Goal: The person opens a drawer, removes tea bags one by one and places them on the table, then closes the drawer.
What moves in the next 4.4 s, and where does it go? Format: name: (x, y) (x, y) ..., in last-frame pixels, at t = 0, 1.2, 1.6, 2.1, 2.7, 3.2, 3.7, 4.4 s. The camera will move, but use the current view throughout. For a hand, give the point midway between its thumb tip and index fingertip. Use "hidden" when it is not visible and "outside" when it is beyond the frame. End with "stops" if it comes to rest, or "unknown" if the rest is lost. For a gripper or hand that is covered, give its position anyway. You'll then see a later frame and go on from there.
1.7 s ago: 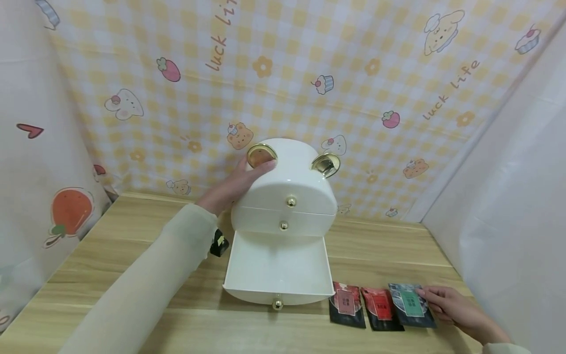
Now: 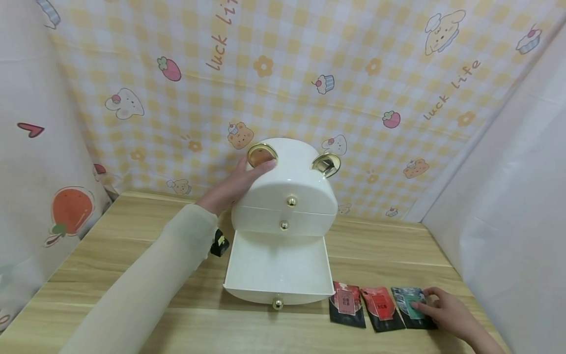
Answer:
white drawer with gold knob: (279, 275) (279, 275) (279, 275) (278, 275) (279, 273) (282, 263) (280, 254) (280, 248)
right hand: (415, 302) (337, 316) (295, 318) (269, 315) (269, 309) (274, 291) (270, 274) (270, 264)

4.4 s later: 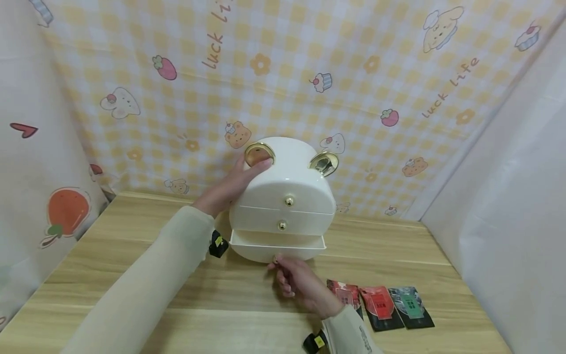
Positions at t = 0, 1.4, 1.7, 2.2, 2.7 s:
white drawer with gold knob: (278, 248) (277, 241) (277, 240) stops
right hand: (268, 264) (268, 252) stops

